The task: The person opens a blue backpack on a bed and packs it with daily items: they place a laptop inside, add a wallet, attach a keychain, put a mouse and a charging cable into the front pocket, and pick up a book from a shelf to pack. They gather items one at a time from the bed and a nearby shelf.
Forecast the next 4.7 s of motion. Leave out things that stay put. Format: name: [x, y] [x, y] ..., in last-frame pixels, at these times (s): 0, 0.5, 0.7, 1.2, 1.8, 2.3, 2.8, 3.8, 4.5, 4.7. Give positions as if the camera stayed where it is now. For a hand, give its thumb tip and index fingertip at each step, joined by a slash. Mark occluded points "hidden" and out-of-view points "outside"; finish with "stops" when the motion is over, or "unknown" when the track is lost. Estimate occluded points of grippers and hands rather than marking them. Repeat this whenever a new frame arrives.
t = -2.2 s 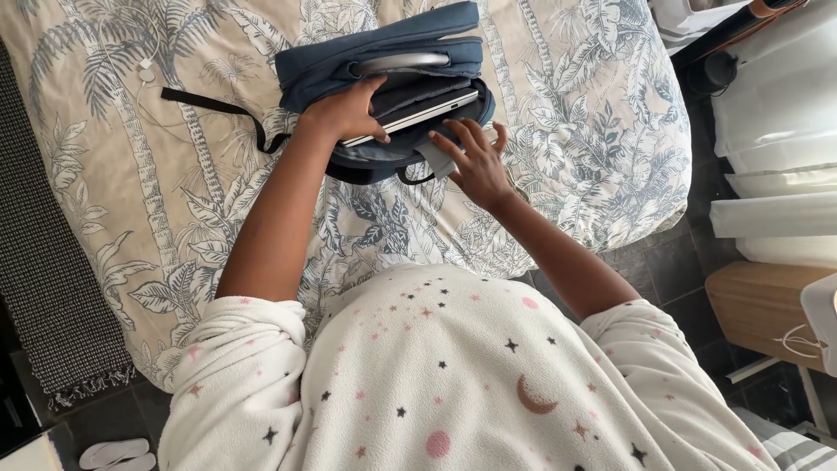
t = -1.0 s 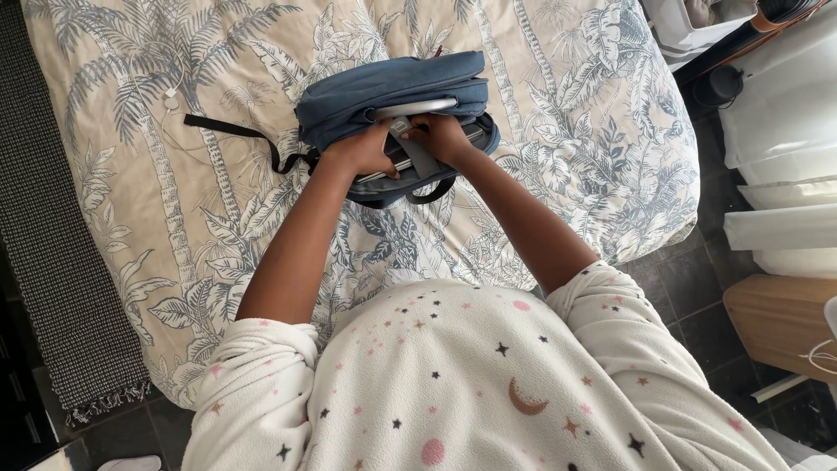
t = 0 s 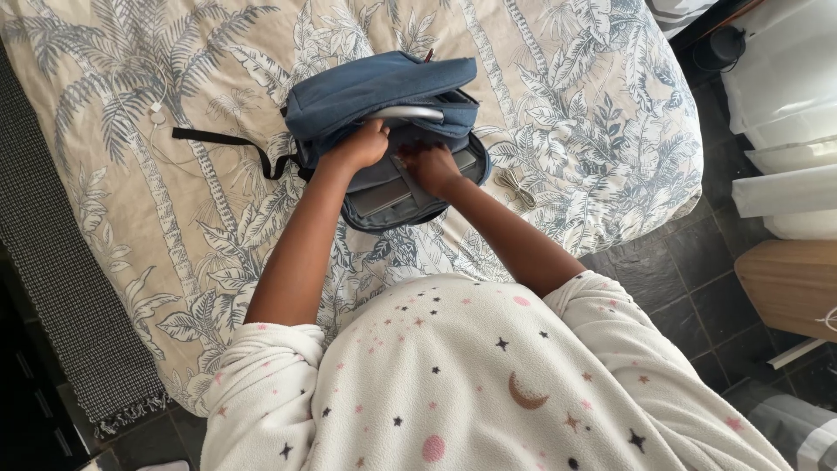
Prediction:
blue backpack: [387, 131] [383, 142] [385, 147] [383, 155] [385, 162] [381, 175] [376, 184] [379, 166] [382, 162] [383, 160]
silver laptop: [390, 196] [394, 228] [396, 236] hidden hidden hidden hidden hidden hidden hidden
coiled charging cable: [513, 191] [513, 191] [513, 191] [513, 191] [513, 191] [488, 175] [488, 162] [409, 202] [381, 158] hidden
left hand: [388, 125]/[383, 114] [402, 180]/[394, 145] [410, 196]/[400, 162] [430, 250]/[417, 232] [427, 256]/[429, 251] [377, 203]/[369, 174] [373, 198]/[384, 178] [354, 155]/[354, 144] [362, 151]/[361, 136] [362, 153]/[363, 139]
right hand: [401, 162]/[392, 149] [410, 191]/[411, 169] [415, 205]/[417, 183] [441, 217]/[430, 205] [460, 230]/[450, 230] [497, 197]/[498, 182] [493, 195]/[500, 181] [408, 222]/[386, 198] [351, 168]/[360, 146] [338, 178]/[336, 169]

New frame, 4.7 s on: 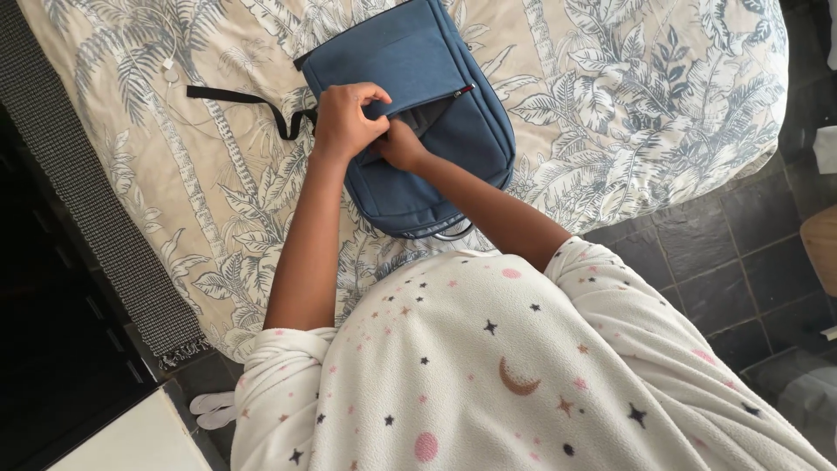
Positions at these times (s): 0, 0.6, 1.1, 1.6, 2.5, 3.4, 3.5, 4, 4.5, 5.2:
blue backpack: [412, 118] [413, 116] [411, 101] stops
left hand: [387, 113]/[388, 96] [397, 123]/[396, 108] [394, 162]/[389, 138] [319, 323]/[292, 325] outside outside outside outside outside outside
right hand: [362, 140]/[359, 130] [381, 153]/[377, 142] [411, 153]/[403, 152] [312, 315]/[293, 310] outside outside outside outside outside outside

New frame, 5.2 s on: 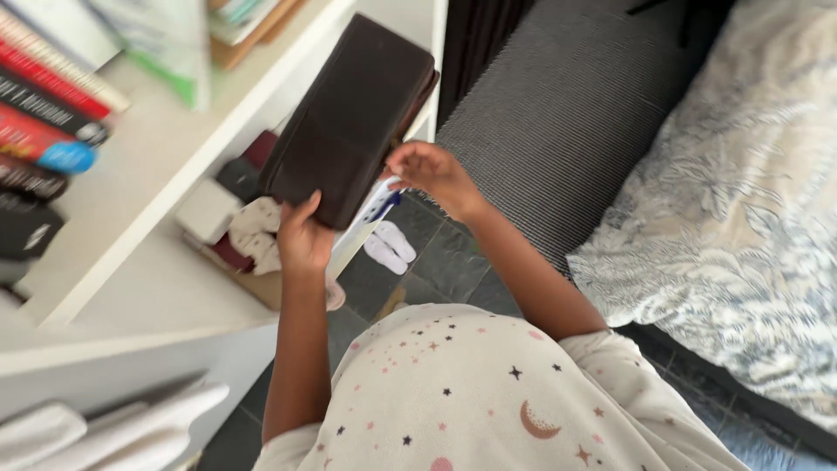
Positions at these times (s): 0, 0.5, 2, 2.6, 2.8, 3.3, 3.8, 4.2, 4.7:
dark brown leather wallet: [351, 120] [594, 259] outside outside outside outside outside outside outside
left hand: [315, 195]/[303, 162] [503, 262]/[517, 241] outside outside outside outside outside outside outside
right hand: [400, 170]/[395, 165] [742, 287]/[666, 261] outside outside outside outside outside outside outside

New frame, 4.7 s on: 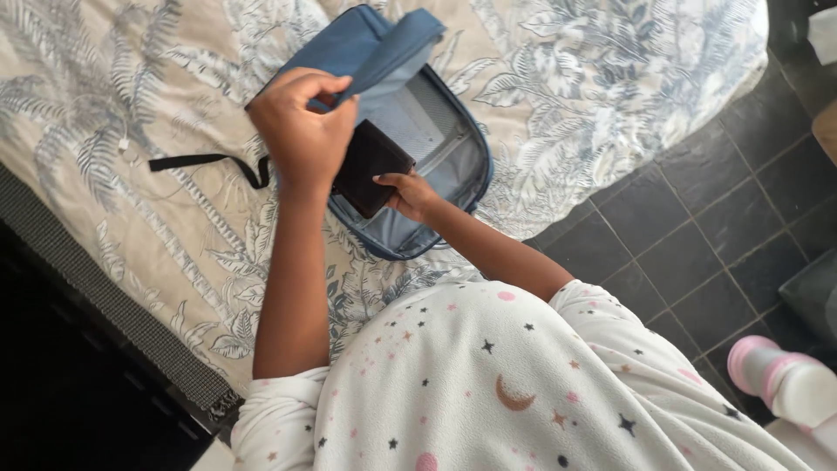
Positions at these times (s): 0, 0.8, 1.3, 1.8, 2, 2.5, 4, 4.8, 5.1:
blue backpack: [386, 131] [370, 130] [373, 138] [367, 134] [369, 133] [362, 171] stops
dark brown leather wallet: [371, 167] [385, 188] [386, 189] hidden hidden hidden hidden hidden hidden
left hand: [348, 92]/[343, 83] [368, 97]/[360, 89] [372, 99]/[366, 91] [443, 208]/[446, 199] [442, 212]/[448, 198] [394, 258]/[376, 253] outside outside outside
right hand: [375, 176]/[374, 162] [377, 187]/[382, 182] [385, 196]/[385, 223] [496, 134]/[490, 131] [501, 148]/[496, 141] [392, 202]/[383, 186] outside outside outside

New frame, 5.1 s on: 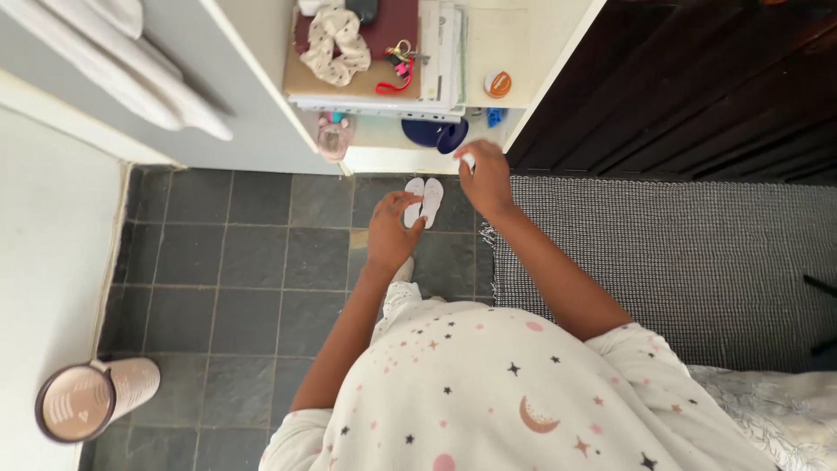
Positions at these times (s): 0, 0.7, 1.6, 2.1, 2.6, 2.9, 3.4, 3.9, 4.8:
keychain with red strap: [399, 68] [399, 68] [405, 66] [493, 117] [581, 321] outside outside outside outside
small round jar with orange lid: [497, 84] [497, 74] [428, 58] [529, 126] [604, 363] outside outside outside outside
left hand: [422, 221]/[419, 200] [426, 135]/[426, 118] [392, 107]/[390, 86] [485, 140]/[489, 120] [565, 315]/[574, 309] outside outside outside outside
right hand: [463, 163]/[461, 156] [488, 86]/[491, 66] [411, 60]/[417, 56] [507, 119]/[504, 116] [590, 327]/[589, 326] outside outside outside outside

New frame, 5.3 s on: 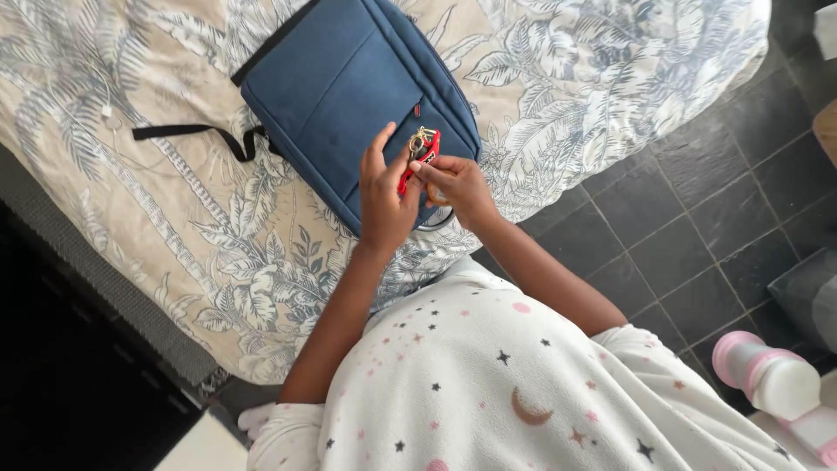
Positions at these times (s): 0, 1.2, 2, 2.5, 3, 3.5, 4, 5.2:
blue backpack: [356, 107] [380, 124] [377, 122] [378, 120] [368, 113] [359, 109] stops
keychain with red strap: [420, 153] [374, 154] [366, 115] hidden hidden hidden hidden hidden
small round jar with orange lid: [435, 195] hidden hidden [376, 126] hidden hidden hidden hidden
left hand: [420, 167]/[417, 137] [346, 128]/[335, 85] [333, 117]/[317, 73] [339, 115]/[321, 72] [341, 118]/[320, 75] [367, 147]/[356, 144] [347, 187]/[317, 159] outside
right hand: [419, 163]/[414, 173] [373, 167]/[374, 160] [366, 117]/[369, 108] [369, 135]/[371, 106] [360, 125]/[350, 118] [389, 137]/[378, 136] [371, 139]/[360, 143] [242, 457]/[249, 455]

